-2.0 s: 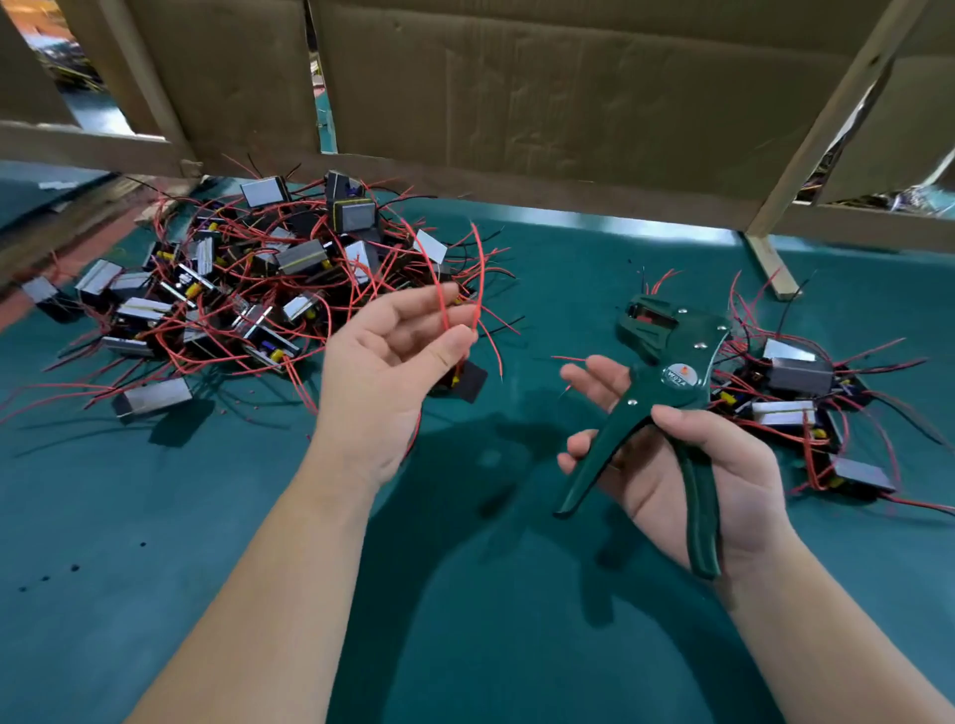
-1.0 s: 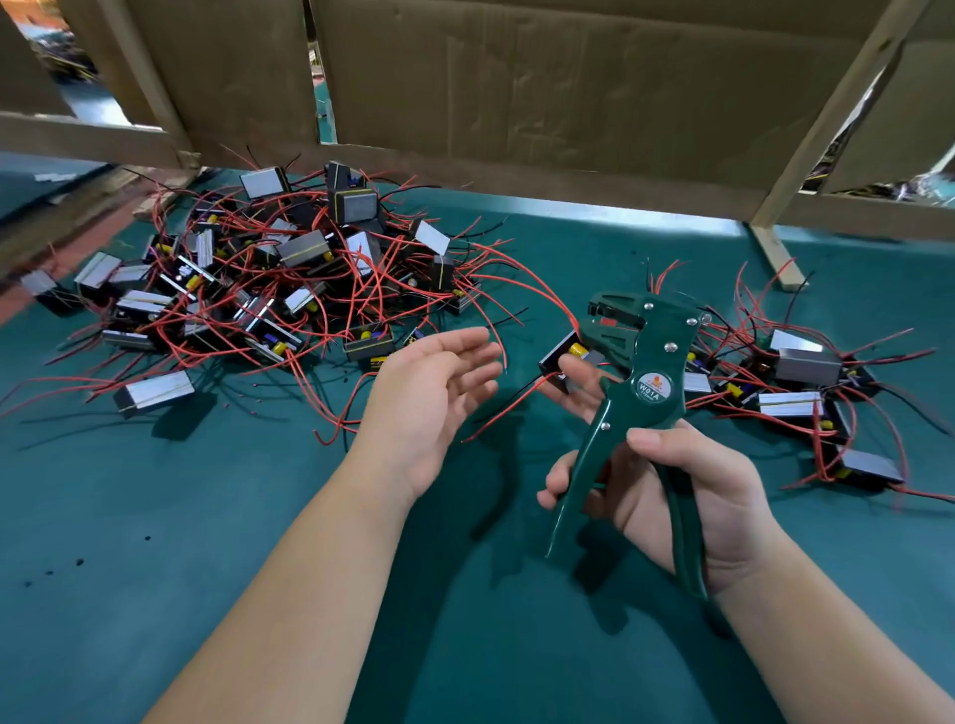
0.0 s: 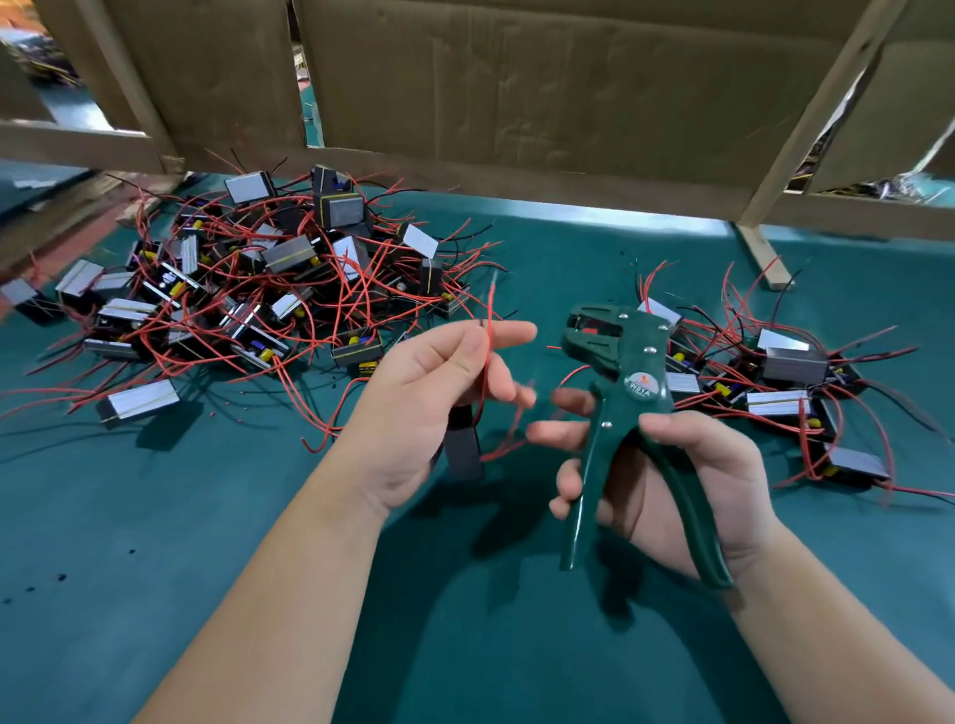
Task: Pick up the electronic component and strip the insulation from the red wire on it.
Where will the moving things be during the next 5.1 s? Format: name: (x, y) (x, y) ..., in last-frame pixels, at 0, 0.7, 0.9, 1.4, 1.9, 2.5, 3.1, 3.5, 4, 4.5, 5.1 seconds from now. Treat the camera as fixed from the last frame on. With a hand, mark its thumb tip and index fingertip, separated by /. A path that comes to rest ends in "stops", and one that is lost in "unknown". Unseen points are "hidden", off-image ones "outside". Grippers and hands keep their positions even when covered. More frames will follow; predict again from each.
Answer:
green wire stripper: (633, 408) (619, 444) (610, 452) (608, 453) (600, 447) (631, 415) (603, 441) (609, 442) (614, 445) (634, 413) (619, 424)
grey component with red wires: (463, 445) hidden hidden hidden (428, 470) (434, 460) (429, 465) (431, 467) (436, 466) (469, 450) (520, 440)
left hand: (489, 333)/(531, 337) (511, 375)/(514, 429) (502, 369)/(511, 416) (499, 382)/(500, 428) (475, 384)/(495, 418) (500, 351)/(504, 362) (506, 355)/(501, 375) (511, 353)/(507, 369) (510, 356)/(503, 374) (481, 344)/(504, 368) (416, 302)/(438, 316)
right hand: (642, 431)/(544, 404) (618, 463)/(551, 492) (602, 479)/(545, 498) (590, 480)/(551, 496) (539, 473)/(555, 493) (622, 419)/(564, 424) (593, 469)/(534, 477) (592, 474)/(547, 480) (589, 475)/(554, 489) (627, 437)/(554, 421) (620, 460)/(514, 432)

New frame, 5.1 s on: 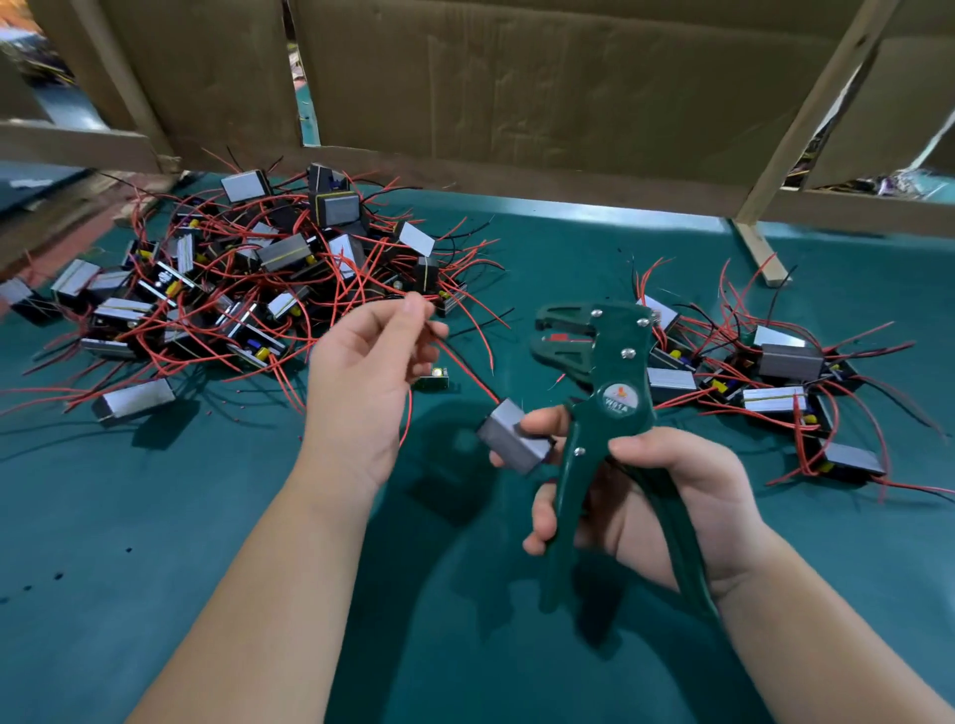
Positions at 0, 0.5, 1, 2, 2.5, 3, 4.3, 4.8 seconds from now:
green wire stripper: (613, 419) (793, 355) (785, 366) (574, 258) (709, 315) (666, 373) (622, 383) (607, 407)
grey component with red wires: (513, 436) (704, 295) (839, 381) stops
grey component with red wires: (347, 353) (347, 353) (347, 353) (353, 341) (348, 295) (576, 333) (495, 404) hidden
left hand: (412, 299)/(433, 313) (252, 296)/(254, 288) (285, 373)/(289, 320) (323, 342)/(341, 321) (308, 309)/(326, 332) (506, 355)/(548, 328) (481, 322)/(496, 328) (496, 337)/(518, 365)
right hand: (614, 455)/(509, 429) (775, 368)/(715, 298) (755, 386)/(694, 309) (547, 248)/(554, 245) (654, 333)/(667, 303) (670, 386)/(586, 351) (616, 391)/(523, 357) (605, 417)/(527, 440)

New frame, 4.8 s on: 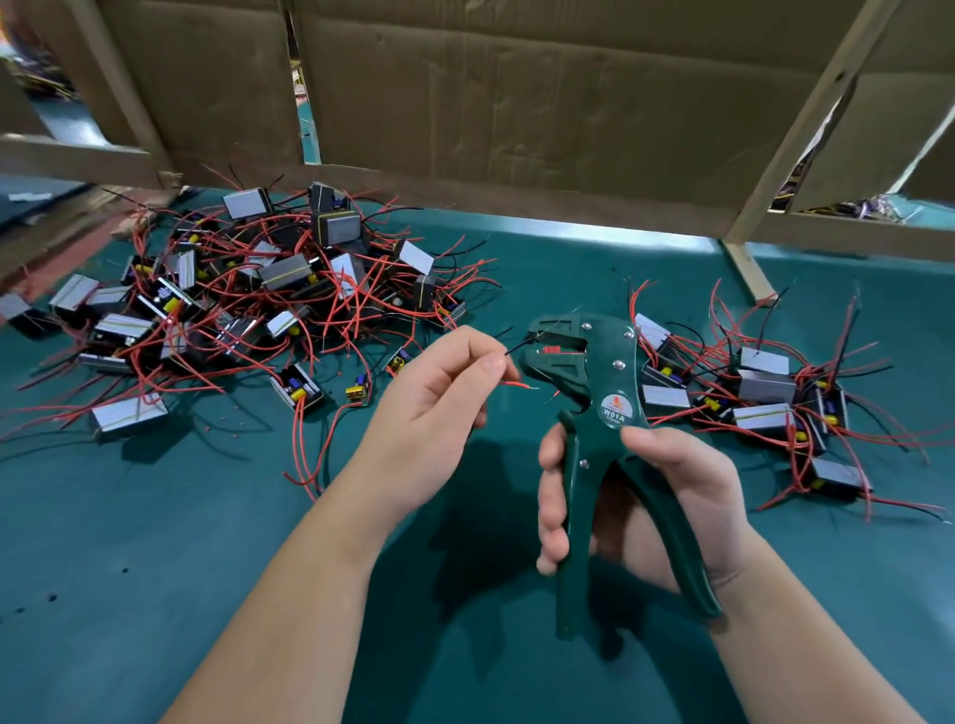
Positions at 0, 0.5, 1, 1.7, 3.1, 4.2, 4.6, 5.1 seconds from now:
green wire stripper: (607, 428) (609, 448) (598, 449) (595, 438) (566, 447) (601, 420) (583, 429) (697, 386)
grey component with red wires: hidden hidden hidden hidden hidden (457, 457) (467, 423) (617, 376)
left hand: (497, 358)/(519, 385) (497, 375)/(500, 394) (491, 372)/(493, 395) (482, 374)/(494, 403) (485, 352)/(495, 354) (489, 391)/(515, 401) (438, 339)/(465, 348) (383, 331)/(391, 312)
right hand: (605, 438)/(529, 460) (592, 476)/(543, 490) (580, 463)/(532, 488) (550, 423)/(542, 483) (563, 446)/(477, 468) (598, 413)/(533, 446) (567, 464)/(489, 438) (624, 435)/(603, 352)

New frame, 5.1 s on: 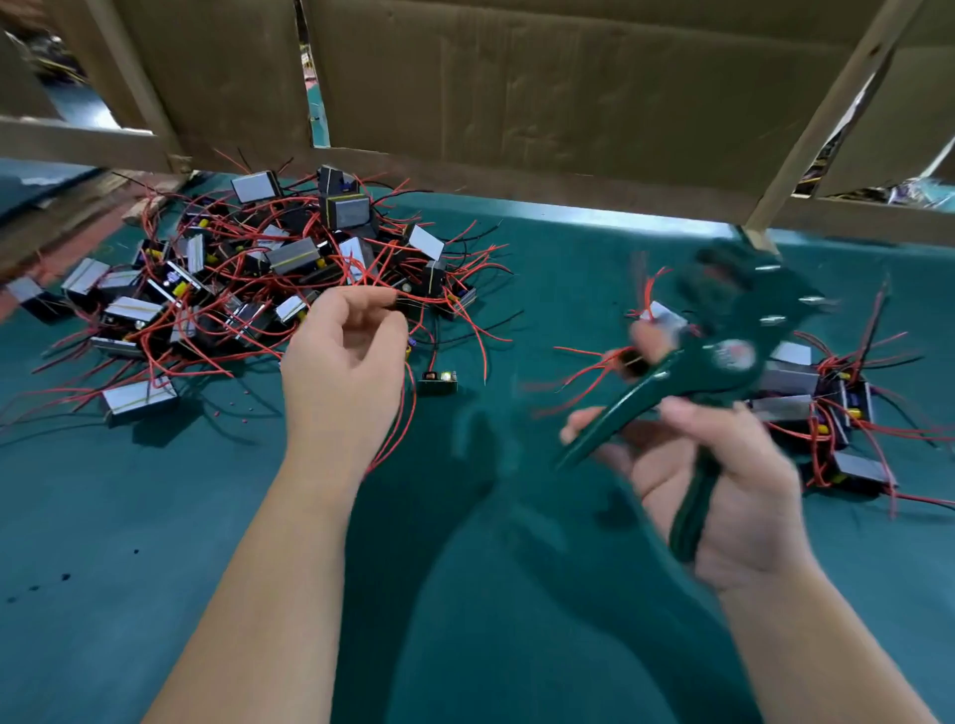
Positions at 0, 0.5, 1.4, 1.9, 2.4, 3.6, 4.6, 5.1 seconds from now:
green wire stripper: (716, 375) (764, 375) (673, 386) (666, 387) (663, 386) (593, 432) (603, 432) (608, 417)
grey component with red wires: (633, 363) (662, 365) (727, 370) stops
grey component with red wires: hidden hidden (500, 363) (508, 426) hidden hidden hidden hidden
left hand: (391, 316)/(400, 297) (359, 343)/(377, 336) (515, 383)/(437, 242) (495, 451)/(525, 408) (538, 384)/(542, 415) (495, 350)/(509, 364) (494, 351)/(510, 350) (499, 369)/(506, 400)
right hand: (638, 424)/(618, 339) (702, 388)/(692, 310) (672, 422)/(578, 352) (652, 422)/(559, 370) (651, 415)/(551, 361) (565, 479)/(521, 480) (580, 479)/(532, 486) (594, 422)/(552, 467)

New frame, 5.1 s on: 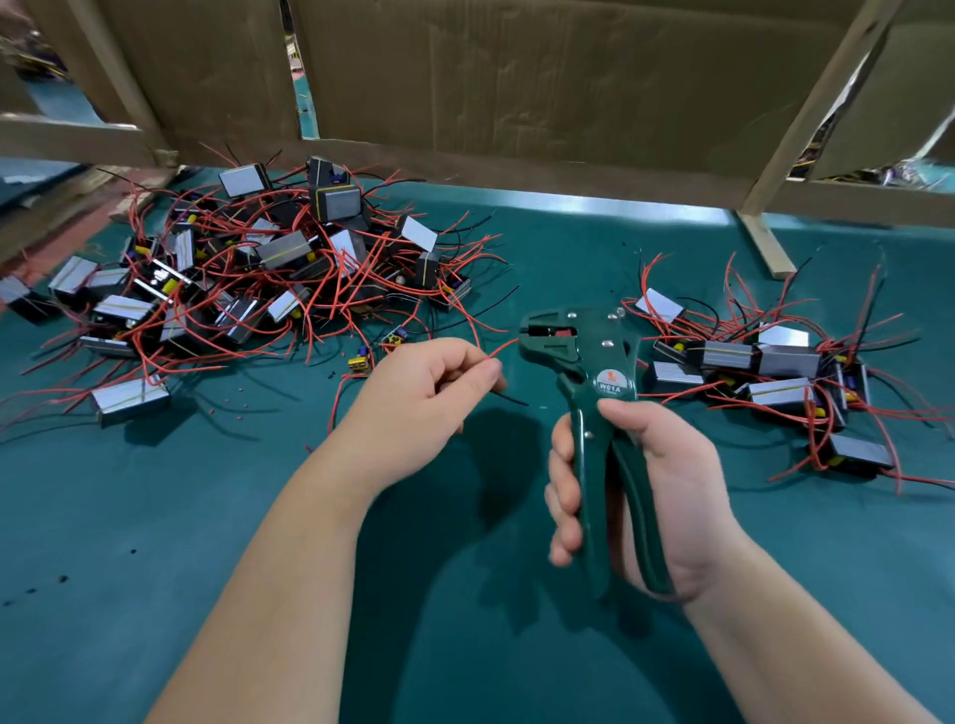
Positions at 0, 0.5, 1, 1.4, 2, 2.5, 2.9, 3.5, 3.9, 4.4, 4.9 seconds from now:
green wire stripper: (606, 405) (567, 423) (573, 425) (568, 431) (572, 430) (625, 398) (561, 419) (681, 364) (754, 354) (740, 359) (675, 364)
grey component with red wires: hidden hidden hidden hidden hidden hidden (482, 400) (603, 290) (642, 312) (699, 345) (769, 384)
grey component with red wires: (284, 251) (284, 251) (284, 251) (284, 251) (284, 251) (284, 251) (284, 251) (284, 251) (284, 251) (275, 257) (476, 311)
left hand: (495, 360)/(504, 391) (473, 331)/(479, 352) (473, 344)/(478, 357) (477, 351)/(484, 357) (476, 351)/(480, 359) (443, 325)/(477, 307) (471, 322)/(488, 295) (374, 302)/(368, 264) (345, 364)/(315, 326) (421, 331)/(404, 242) (553, 412)/(541, 443)
right hand: (592, 411)/(551, 456) (566, 447)/(498, 473) (565, 457)/(506, 480) (550, 482)/(505, 485) (548, 469)/(511, 483) (603, 406)/(556, 427) (554, 469)/(465, 435) (615, 415)/(598, 350) (683, 381)/(684, 352) (679, 386)/(655, 321) (698, 398)/(581, 343)

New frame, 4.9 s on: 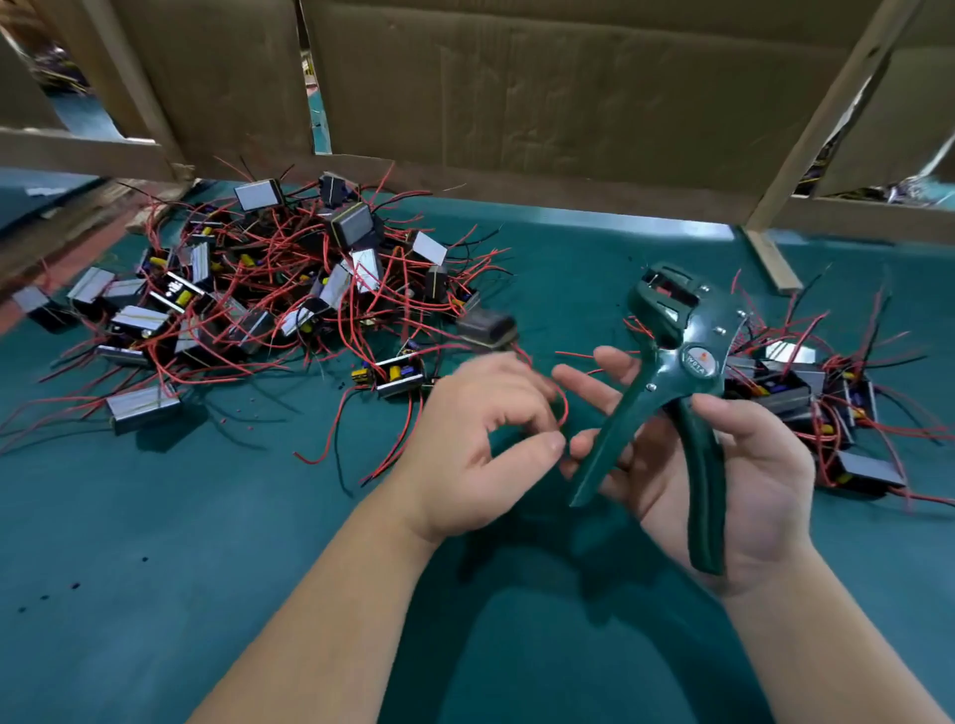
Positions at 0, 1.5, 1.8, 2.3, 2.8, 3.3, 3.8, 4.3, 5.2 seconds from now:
green wire stripper: (682, 381) (622, 404) (656, 388) (646, 397) (603, 429) (599, 438) (601, 438) (599, 427) (618, 427)
grey component with red wires: (486, 327) (524, 385) (518, 414) (495, 457) (467, 444) hidden hidden hidden hidden
left hand: (561, 427)/(549, 457) (514, 342)/(528, 359) (515, 356)/(523, 372) (502, 333)/(537, 365) (508, 347)/(517, 386) (502, 357)/(501, 389) (493, 350)/(497, 383) (492, 348)/(486, 372) (482, 345)/(505, 343)
right hand: (706, 416)/(588, 358) (625, 465)/(530, 423) (655, 431)/(558, 391) (639, 452)/(547, 412) (603, 476)/(522, 467) (577, 498)/(532, 485) (557, 470)/(537, 491) (596, 451)/(527, 455) (569, 454)/(567, 477)

